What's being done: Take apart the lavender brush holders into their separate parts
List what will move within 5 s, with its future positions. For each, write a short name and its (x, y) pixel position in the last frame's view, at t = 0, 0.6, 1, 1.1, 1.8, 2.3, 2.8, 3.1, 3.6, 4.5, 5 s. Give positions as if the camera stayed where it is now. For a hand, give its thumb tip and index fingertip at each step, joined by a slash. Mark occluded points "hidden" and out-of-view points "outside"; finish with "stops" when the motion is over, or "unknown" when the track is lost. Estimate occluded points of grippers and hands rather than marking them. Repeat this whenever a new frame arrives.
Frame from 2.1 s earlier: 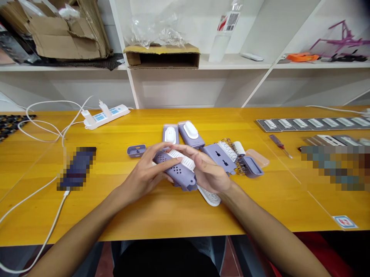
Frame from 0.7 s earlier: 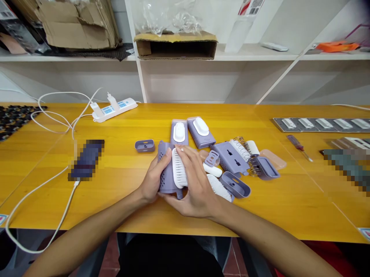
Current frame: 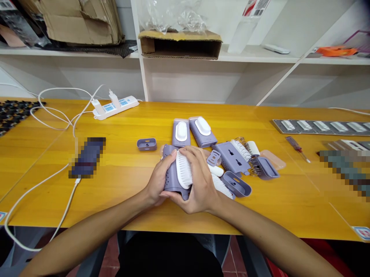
lavender perforated holder shell: (172, 172) (166, 163) (167, 162) (167, 161) (171, 160) (170, 159) (172, 159) (171, 161) (168, 160) (166, 162) (171, 163)
left hand: (180, 151)/(187, 153) (171, 144)/(179, 147) (174, 152)/(169, 137) (178, 156)/(169, 137) (185, 166)/(173, 137) (181, 165)/(171, 136) (183, 178)/(170, 136) (180, 179)/(169, 137) (175, 176)/(168, 135) (169, 166)/(169, 134) (175, 167)/(177, 133)
right hand: (160, 193)/(178, 151) (168, 194)/(179, 145) (180, 174)/(178, 146) (179, 177)/(178, 149) (179, 182)/(180, 157) (177, 172)/(180, 156) (188, 163)/(187, 173) (191, 165)/(190, 176) (187, 171)/(190, 167) (185, 173)/(189, 187) (189, 171)/(189, 183)

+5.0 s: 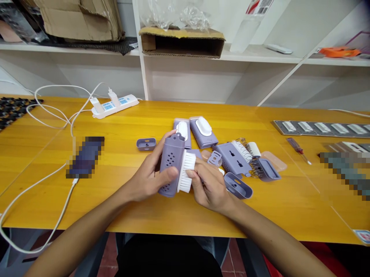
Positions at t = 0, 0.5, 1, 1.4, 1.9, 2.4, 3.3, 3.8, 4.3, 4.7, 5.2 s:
lavender perforated holder shell: (172, 165) (170, 163) (161, 155) (143, 140) (146, 143) (158, 151) (182, 157) (181, 153) (144, 174) (162, 184) (178, 199)
white oval brush: (187, 171) (185, 170) (203, 157) (168, 191) (162, 177) (172, 174) (172, 174) (172, 174) (172, 174) (172, 174) (168, 171)
left hand: (176, 168)/(178, 133) (179, 164)/(176, 134) (170, 147)/(171, 138) (154, 131)/(148, 126) (152, 131)/(153, 132) (156, 135)/(157, 135) (163, 140)/(171, 147) (181, 169)/(176, 145) (135, 180)/(146, 165) (152, 191)/(157, 171) (175, 214)/(191, 179)
right hand: (190, 173)/(190, 185) (188, 170)/(192, 184) (205, 154)/(209, 168) (174, 187)/(176, 193) (164, 195)/(160, 185) (169, 183)/(176, 169) (192, 171)/(190, 167) (195, 156)/(205, 145) (207, 144)/(210, 141) (205, 145)/(206, 142) (209, 157)/(207, 144)

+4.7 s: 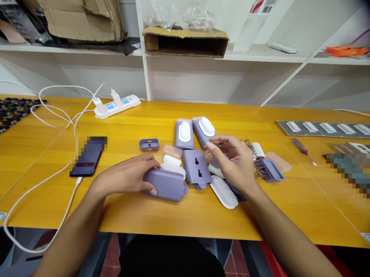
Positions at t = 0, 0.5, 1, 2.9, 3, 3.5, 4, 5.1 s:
lavender perforated holder shell: (165, 185) (182, 200) (176, 191) (174, 173) (174, 173) (174, 173) (174, 173) (173, 143)
white oval brush: (175, 171) (173, 171) (176, 171) (173, 155) (173, 155) (173, 155) (173, 155) (174, 133)
assembled lavender brush holder: (184, 133) (184, 133) (184, 133) hidden (184, 124) (166, 149) (155, 205) (148, 204)
assembled lavender brush holder: (205, 129) (205, 129) (205, 129) (201, 116) (203, 110) (231, 209) (220, 205) (224, 205)
clear plastic roller cap: (184, 121) (184, 121) (184, 121) hidden hidden (187, 143) (174, 205) (175, 205)
lavender shell with keyhole slots: (197, 168) (197, 168) (197, 168) (197, 168) (197, 168) (197, 168) (197, 168) (189, 128)
lavender shell with keyhole slots: (238, 159) (238, 159) (233, 154) hidden hidden (233, 146) (233, 146) (222, 127)
white oval brush: (224, 192) (224, 192) (224, 193) (220, 174) stops
lavender oval end cap: (149, 145) (149, 145) (149, 145) (149, 145) (149, 145) (149, 145) (149, 145) (151, 119)
lavender oval end cap: (245, 188) (245, 188) (237, 185) (233, 168) stops
translucent pinkish cap: (172, 151) (172, 151) (172, 150) (175, 139) (175, 139) (175, 139) (175, 139) (169, 119)
small white roller: (172, 161) (172, 161) (172, 160) (174, 146) (174, 146) (174, 146) (174, 146) (171, 126)
left hand: (155, 191)/(159, 171) (179, 215)/(194, 179) (174, 206)/(181, 159) unknown
right hand: (209, 145)/(210, 142) (213, 158)/(211, 145) (220, 186)/(223, 158) (195, 120)/(206, 109) (199, 115)/(210, 104) (235, 223)/(229, 183) (225, 222)/(221, 186) (184, 140)/(184, 122)

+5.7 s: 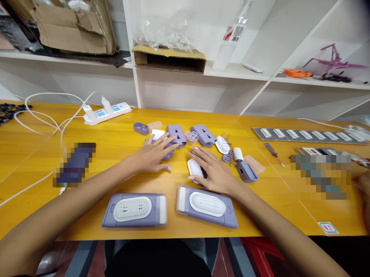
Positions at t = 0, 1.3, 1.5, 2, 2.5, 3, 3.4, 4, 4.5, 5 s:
assembled lavender brush holder: (135, 210) (137, 208) (137, 208) (136, 207) (137, 207) (140, 190) (144, 184) (144, 184) (146, 183) (168, 161)
assembled lavender brush holder: (207, 206) (207, 206) (207, 206) (207, 206) (207, 206) (208, 206) (207, 184) (214, 161) (211, 169) (219, 168)
clear plastic roller cap: (162, 210) (162, 207) (163, 206) (161, 205) (162, 205) (162, 187) (164, 182) (164, 182) (165, 183) (193, 165)
white oval brush: (195, 170) (181, 155) stops
small white roller: (238, 155) (238, 155) (236, 152) (233, 151) (230, 150) (227, 149) stops
left hand: (171, 169)/(178, 146) (133, 222)/(129, 189) (133, 221)/(129, 189) (133, 220)/(128, 190) (134, 220)/(129, 189) (140, 202)/(131, 174) (141, 195)/(134, 168) (141, 194)/(135, 168) (140, 194)/(139, 167) (161, 173)/(157, 143)
right hand: (188, 178)/(188, 154) (197, 154)/(200, 138) (220, 153)/(229, 137) (219, 159)/(229, 144) (212, 155)/(220, 142) (210, 223)/(206, 180) (205, 196)/(208, 170) (207, 171)/(217, 153) (210, 180)/(212, 156) (176, 180)/(177, 148)

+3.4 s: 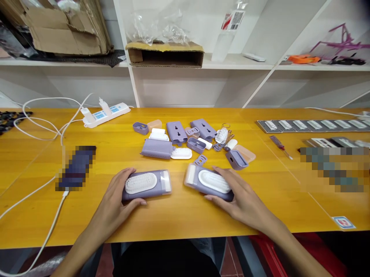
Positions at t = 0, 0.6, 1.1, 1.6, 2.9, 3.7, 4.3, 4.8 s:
assembled lavender brush holder: (146, 185) (146, 185) (148, 184) (169, 160) (169, 161) (163, 161) (160, 163) (159, 163)
assembled lavender brush holder: (210, 182) (217, 158) (214, 166) stops
clear plastic roller cap: (166, 182) (166, 182) (168, 183) (195, 163) (194, 167) (186, 173) (182, 175) (181, 175)
left hand: (144, 196)/(134, 169) (144, 196)/(136, 169) (142, 195)/(140, 168) (162, 174)/(156, 143) (150, 158)/(157, 145) (158, 156)/(160, 148) (162, 158)/(164, 158) (161, 156)/(164, 158)
right hand: (209, 194)/(211, 168) (210, 168)/(220, 150) (213, 178)/(214, 153) (178, 180)/(177, 147) (178, 177)/(184, 152) (173, 181)/(177, 159) (173, 180)/(174, 163) (171, 181)/(175, 163)

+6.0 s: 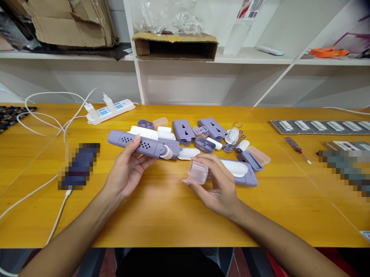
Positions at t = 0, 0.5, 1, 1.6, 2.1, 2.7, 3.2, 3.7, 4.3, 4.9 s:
assembled lavender brush holder: (140, 144) (140, 143) (142, 145) (153, 150) (165, 156) (168, 162) (167, 162) (169, 163) (165, 161) (163, 159)
clear plastic roller cap: (198, 172) (190, 170) (174, 178) (178, 174) hidden hidden hidden hidden hidden hidden
left hand: (141, 134)/(144, 135) (137, 134)/(141, 135) (139, 135)/(142, 137) (148, 141)/(154, 140) (160, 148)/(168, 150) (173, 161)/(171, 156) (188, 179)/(177, 160) (188, 178)/(178, 161) (188, 179)/(177, 158) (187, 177)/(179, 157)
right hand: (185, 181)/(192, 159) (186, 178)/(183, 155) (178, 184)/(173, 166) (185, 184)/(185, 165) (188, 182)/(187, 169) (191, 185)/(192, 175) (189, 188)/(191, 177) (187, 195)/(192, 173) (184, 195)/(185, 162) (189, 189)/(185, 160)

